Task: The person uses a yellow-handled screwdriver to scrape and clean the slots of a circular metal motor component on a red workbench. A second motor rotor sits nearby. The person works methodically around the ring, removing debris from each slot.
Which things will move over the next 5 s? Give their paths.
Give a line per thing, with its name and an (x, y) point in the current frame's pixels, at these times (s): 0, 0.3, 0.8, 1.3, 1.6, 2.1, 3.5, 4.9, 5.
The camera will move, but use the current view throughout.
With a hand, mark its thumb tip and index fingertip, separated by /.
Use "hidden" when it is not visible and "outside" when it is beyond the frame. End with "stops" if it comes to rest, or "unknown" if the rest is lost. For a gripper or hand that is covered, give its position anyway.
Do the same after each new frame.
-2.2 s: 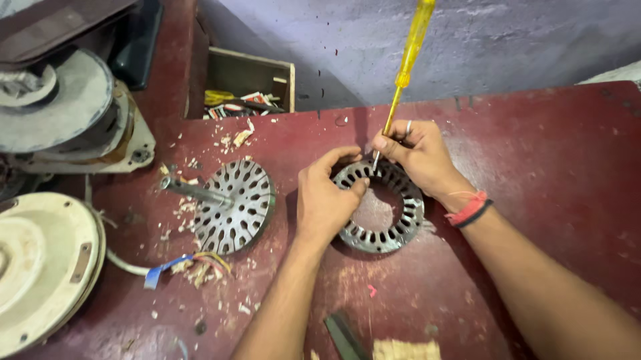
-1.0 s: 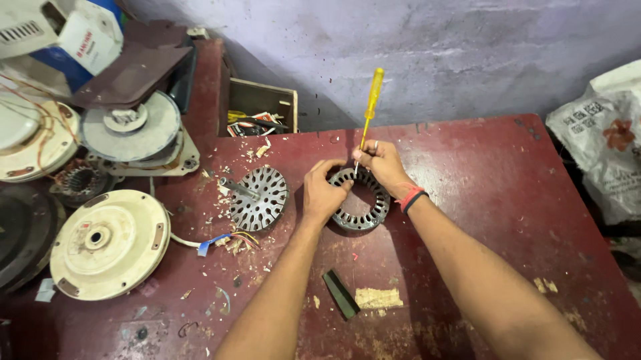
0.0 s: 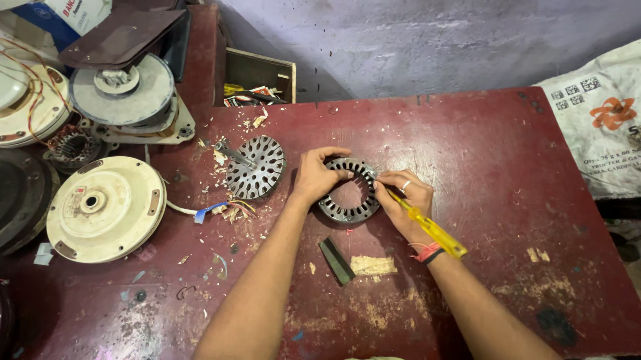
yellow-handled screwdriver: (415, 214) (406, 220) (420, 210) (425, 206) (427, 208) (421, 196) (426, 196) (443, 202) (446, 206)
right hand: (378, 182)/(379, 175) (376, 185)/(379, 179) (381, 181)/(384, 179) (381, 177)/(383, 175) (382, 178)/(383, 177) (383, 177)/(383, 179) (382, 175)/(382, 177) (387, 170)/(389, 174) (387, 172)/(389, 174)

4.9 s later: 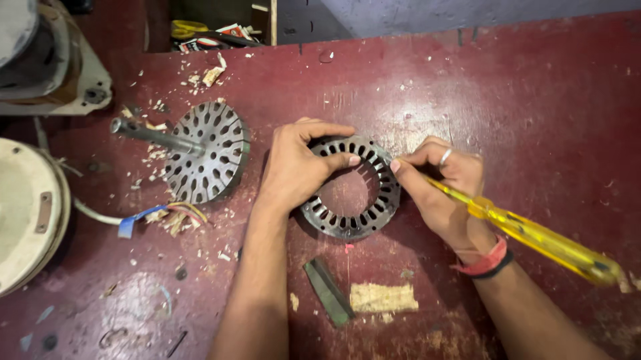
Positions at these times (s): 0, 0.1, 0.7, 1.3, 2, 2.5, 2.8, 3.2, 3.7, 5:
yellow-handled screwdriver: (481, 208) (487, 215) (476, 219) (460, 222) (477, 217) (481, 218) (482, 215) (487, 212) (480, 221) (481, 219)
slotted metal stator ring: (349, 187) (352, 190) (350, 192) (350, 194) (354, 199) stops
left hand: (355, 164)/(350, 133) (357, 166)/(352, 133) (355, 168)/(350, 138) (356, 169)/(351, 141) stops
right hand: (399, 163)/(403, 168) (399, 166)/(402, 169) (396, 168)/(399, 171) (391, 175)/(392, 174) (400, 177)/(399, 179) (399, 177)/(401, 182) (395, 180)/(397, 185) (404, 173)/(404, 178) stops

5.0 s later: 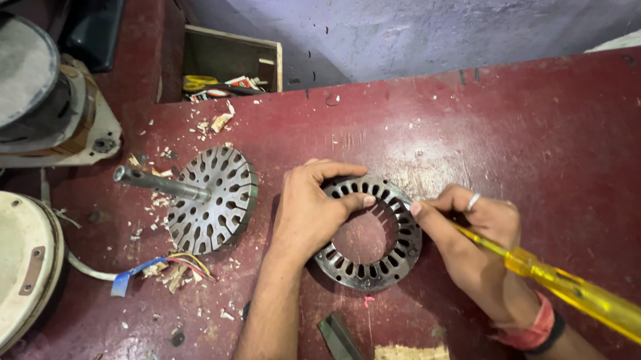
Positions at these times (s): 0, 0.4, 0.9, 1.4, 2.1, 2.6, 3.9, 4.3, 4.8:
yellow-handled screwdriver: (520, 261) (516, 257) (516, 256) (521, 264) (509, 257) (501, 275) (492, 287) (506, 277) (522, 269)
right hand: (417, 206)/(419, 210) (417, 209)/(416, 213) (416, 206)/(414, 209) (415, 205)/(415, 210) (412, 206)/(411, 213) (413, 213)/(414, 210) (405, 223)/(407, 213) (414, 212)/(415, 214) (416, 210)/(418, 210)

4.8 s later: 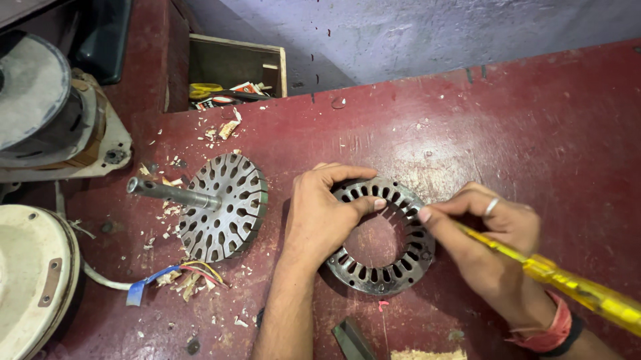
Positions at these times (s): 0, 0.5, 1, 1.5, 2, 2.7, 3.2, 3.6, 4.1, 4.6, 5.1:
yellow-handled screwdriver: (540, 268) (532, 265) (539, 258) (538, 257) (532, 261) (534, 261) (528, 266) (518, 278) (521, 278) (522, 276) (516, 269)

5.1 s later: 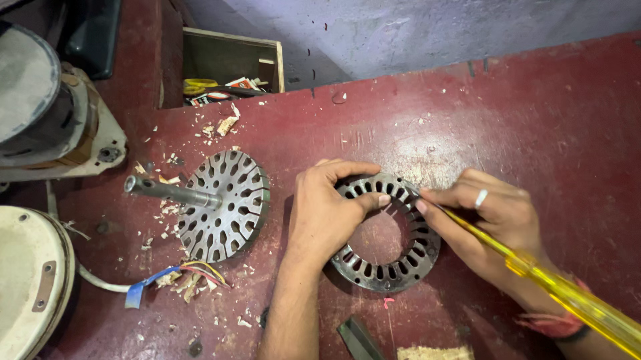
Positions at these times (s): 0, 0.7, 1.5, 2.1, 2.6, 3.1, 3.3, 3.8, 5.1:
yellow-handled screwdriver: (520, 264) (515, 263) (530, 269) (530, 266) (521, 259) (525, 256) (522, 250) (540, 254) (539, 254)

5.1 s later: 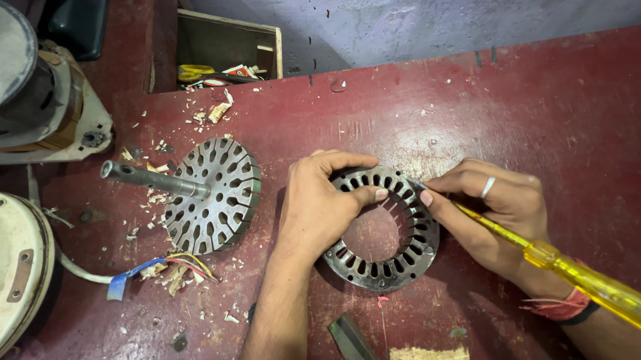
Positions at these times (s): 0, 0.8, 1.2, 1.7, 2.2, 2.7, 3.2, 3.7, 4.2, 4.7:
yellow-handled screwdriver: (541, 254) (551, 263) (535, 252) (541, 253) (537, 242) (548, 251) (535, 243) (547, 263) (547, 254) (553, 258)
right hand: (429, 195)/(429, 187) (437, 199)/(435, 191) (430, 193)/(427, 186) (426, 193)/(425, 185) (427, 189)/(425, 187) (425, 190)/(427, 187) (424, 190)/(423, 187) (427, 201)/(430, 201) (427, 200)/(428, 197) (429, 203)/(432, 201)

